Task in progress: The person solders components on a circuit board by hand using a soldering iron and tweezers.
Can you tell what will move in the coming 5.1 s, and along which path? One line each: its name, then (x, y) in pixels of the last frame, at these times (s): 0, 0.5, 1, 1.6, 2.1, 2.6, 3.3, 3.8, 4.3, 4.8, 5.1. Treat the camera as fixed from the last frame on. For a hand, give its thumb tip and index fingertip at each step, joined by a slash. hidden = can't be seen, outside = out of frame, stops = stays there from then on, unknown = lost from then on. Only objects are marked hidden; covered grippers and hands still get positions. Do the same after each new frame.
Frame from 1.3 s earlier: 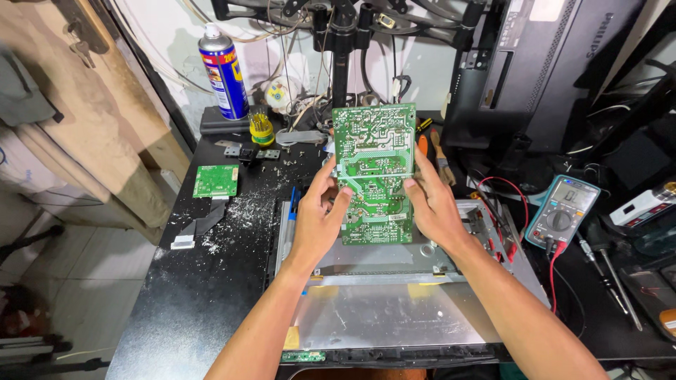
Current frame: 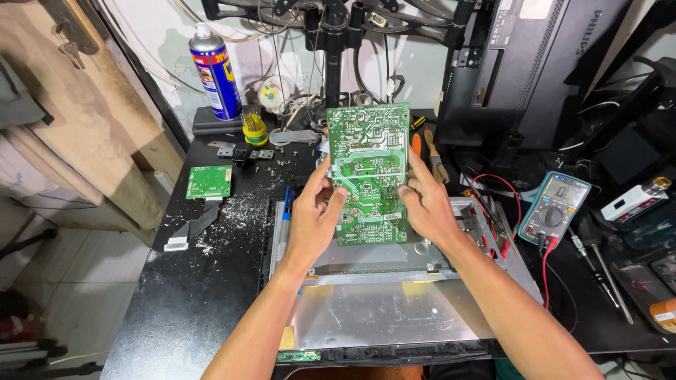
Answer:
large green and orange circuit board: (369, 173) (368, 173) (373, 173) (375, 175) (383, 162) (369, 154) (343, 162) (347, 169) (343, 175) stops
left hand: (344, 191)/(332, 155) (345, 191)/(333, 154) (348, 190)/(337, 153) (350, 191)/(339, 154) (356, 195)/(332, 153) (398, 223)/(338, 151) (291, 166)/(355, 155) (295, 163)/(365, 161) (301, 166)/(355, 160) stops
right hand: (405, 189)/(406, 143) (404, 187)/(406, 142) (403, 188)/(400, 160) (404, 188)/(401, 163) (408, 182)/(409, 152) (388, 190)/(391, 150) (378, 201)/(386, 154) (374, 209)/(389, 150) (372, 208)/(372, 161) stops

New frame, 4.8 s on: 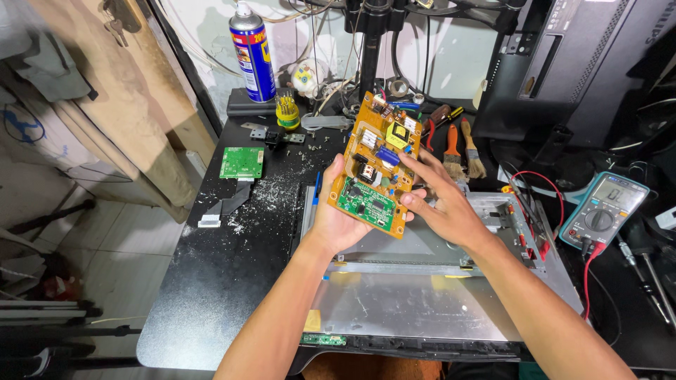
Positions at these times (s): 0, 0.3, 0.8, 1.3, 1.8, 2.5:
large green and orange circuit board: (376, 167) (377, 166) (393, 158) (397, 162) (397, 164) (387, 169)
left hand: (335, 153)/(392, 151) (337, 153)/(394, 153) (350, 163)/(394, 160) (350, 163)/(399, 161) (349, 160)/(399, 160) (346, 158)/(399, 157)
right hand: (402, 199)/(403, 157) (401, 201)/(405, 155) (412, 188)/(430, 149) (412, 186)/(437, 151) (412, 188)/(436, 148) (404, 199)/(425, 150)

